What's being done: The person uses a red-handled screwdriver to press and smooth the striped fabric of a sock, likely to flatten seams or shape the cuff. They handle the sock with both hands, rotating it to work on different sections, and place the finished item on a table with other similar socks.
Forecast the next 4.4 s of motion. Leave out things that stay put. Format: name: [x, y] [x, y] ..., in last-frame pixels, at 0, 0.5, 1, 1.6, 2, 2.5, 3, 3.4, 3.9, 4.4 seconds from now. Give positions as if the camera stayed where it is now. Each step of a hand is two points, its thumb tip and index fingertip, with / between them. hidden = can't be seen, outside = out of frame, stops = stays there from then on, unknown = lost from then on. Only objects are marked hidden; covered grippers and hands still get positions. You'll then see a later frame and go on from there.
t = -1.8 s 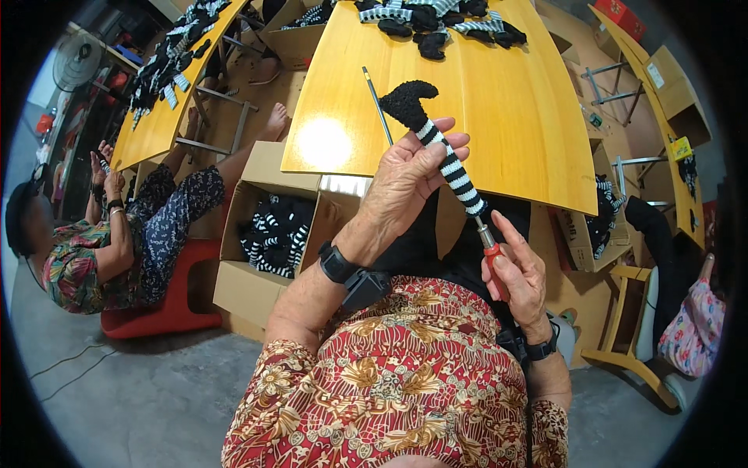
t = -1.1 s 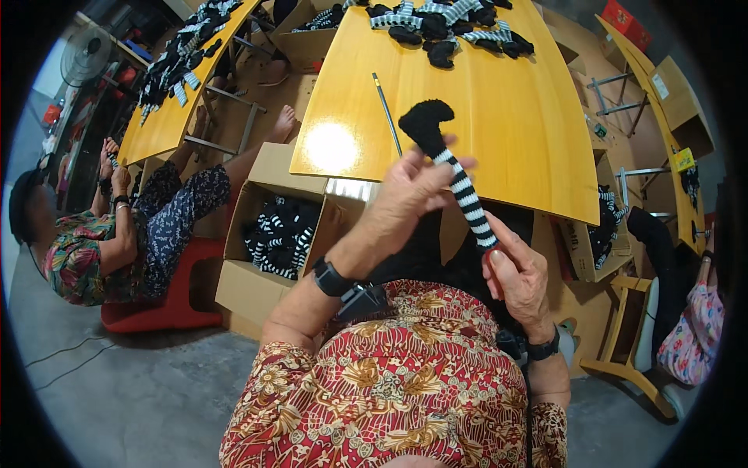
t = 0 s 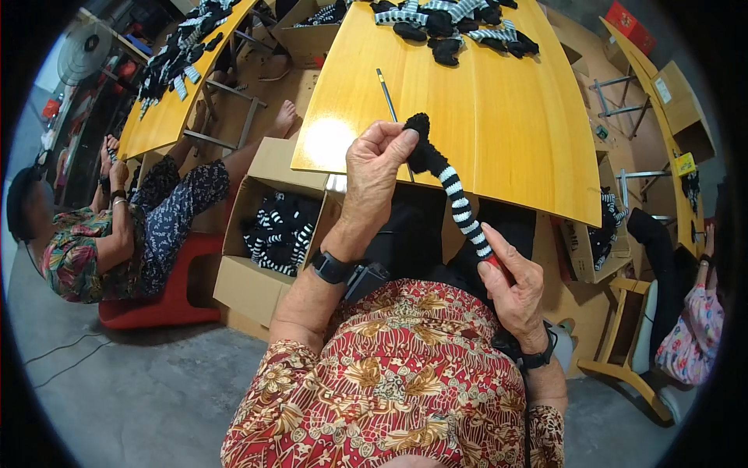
black-and-white striped sock: [449, 178] [451, 173] [455, 181] [451, 186] [445, 188] [451, 182] [463, 187] [465, 187] [464, 190] [469, 172]
red-handled screwdriver: [492, 261] [476, 255] [501, 267] [504, 268] [498, 270] [497, 266] [505, 266] [508, 266] [511, 265] [509, 259]
left hand: [415, 135]/[414, 132] [419, 136]/[418, 133] [396, 148]/[429, 126] [409, 145]/[417, 139] [416, 139]/[420, 134] [418, 134]/[429, 143] [435, 156]/[443, 166] [436, 151]/[450, 161] [434, 158]/[441, 169] [422, 153]/[426, 161]
right hand: [486, 266]/[488, 227] [481, 254]/[474, 217] [508, 255]/[489, 225] [512, 272]/[498, 237] [507, 275]/[493, 237] [501, 274]/[494, 239] [509, 272]/[501, 238] [513, 272]/[505, 239] [521, 269]/[507, 237] [514, 264]/[508, 228]

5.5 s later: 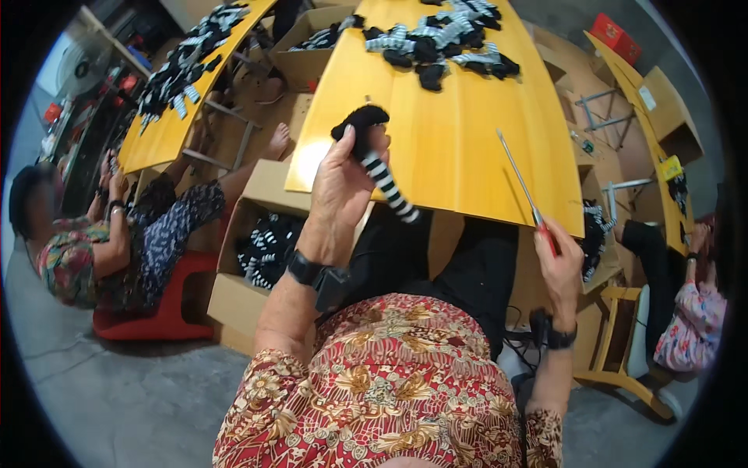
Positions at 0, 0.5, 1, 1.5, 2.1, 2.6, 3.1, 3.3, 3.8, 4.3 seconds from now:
black-and-white striped sock: [373, 161] [390, 177] [392, 178] [397, 170] [402, 183] [415, 200] [259, 201] [242, 225] [267, 250] hidden
red-handled screwdriver: [529, 200] [513, 159] stops
left hand: [349, 127]/[368, 119] [376, 142]/[392, 140] [377, 138]/[391, 140] [378, 128]/[401, 131] [390, 140]/[408, 146] [421, 212]/[430, 217] [251, 222]/[260, 212] [243, 230]/[247, 223] [276, 257]/[267, 252] [288, 215]/[289, 213]
right hand: [542, 243]/[541, 225] [519, 182]/[523, 164] [541, 204]/[523, 176] outside [519, 399]/[522, 350] [458, 163]/[453, 170] [393, 167]/[375, 162] [396, 211]/[336, 188] [472, 175]/[421, 168] [453, 29]/[452, 23]

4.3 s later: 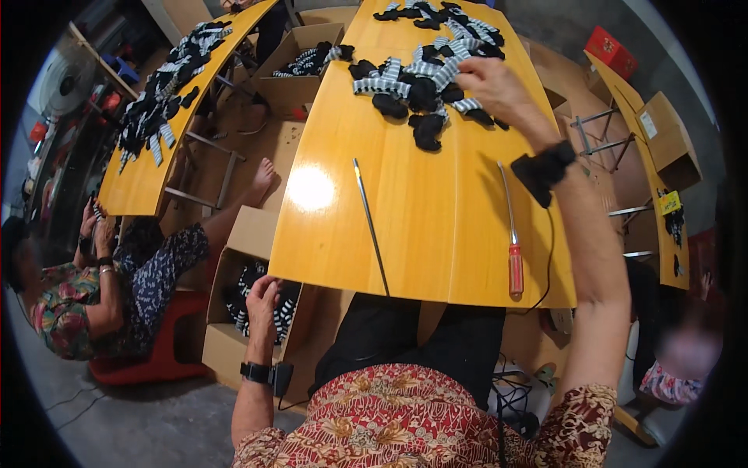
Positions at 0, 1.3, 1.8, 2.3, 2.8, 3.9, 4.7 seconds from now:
inside-out gray striped sock: [448, 74] [411, 299] [434, 318] [478, 323] [498, 330] [475, 284] [472, 328]
left hand: [275, 282]/[276, 277] [406, 331]/[411, 297] [436, 311]/[459, 297] [476, 318]/[496, 314] [488, 338]/[494, 318] [473, 276]/[473, 277] [468, 304]/[474, 306]
right hand: [459, 77]/[458, 66] [431, 294]/[430, 287] [451, 378]/[465, 363] [472, 354]/[480, 349] [510, 332]/[501, 323] [489, 295]/[492, 290] [482, 329]/[485, 330]

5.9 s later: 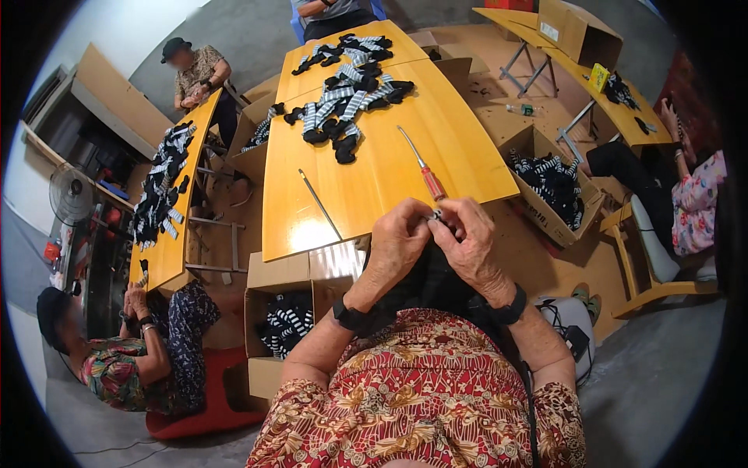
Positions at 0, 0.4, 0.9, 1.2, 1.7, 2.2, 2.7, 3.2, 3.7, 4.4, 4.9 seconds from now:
inside-out gray striped sock: [437, 218] [442, 249] [440, 234] [427, 228] [426, 226] [425, 231] [418, 235] [429, 229] [437, 224] [464, 188] [433, 195]
left hand: [425, 222]/[424, 212] [437, 245]/[434, 224] [437, 237]/[429, 227] [424, 230]/[429, 238] [419, 226]/[424, 228] [424, 235]/[422, 237] [411, 232]/[417, 232] [418, 227]/[419, 227] [428, 220]/[428, 221] [449, 180]/[451, 181] [430, 193]/[424, 188]
right hand: [438, 220]/[446, 210] [443, 246]/[450, 238] [450, 235]/[452, 232] [435, 231]/[438, 228] [433, 226]/[438, 230] [436, 228]/[434, 231] [428, 237]/[430, 237] [442, 220]/[441, 221] [448, 216]/[451, 219] [478, 184]/[477, 180] [441, 188]/[439, 177]

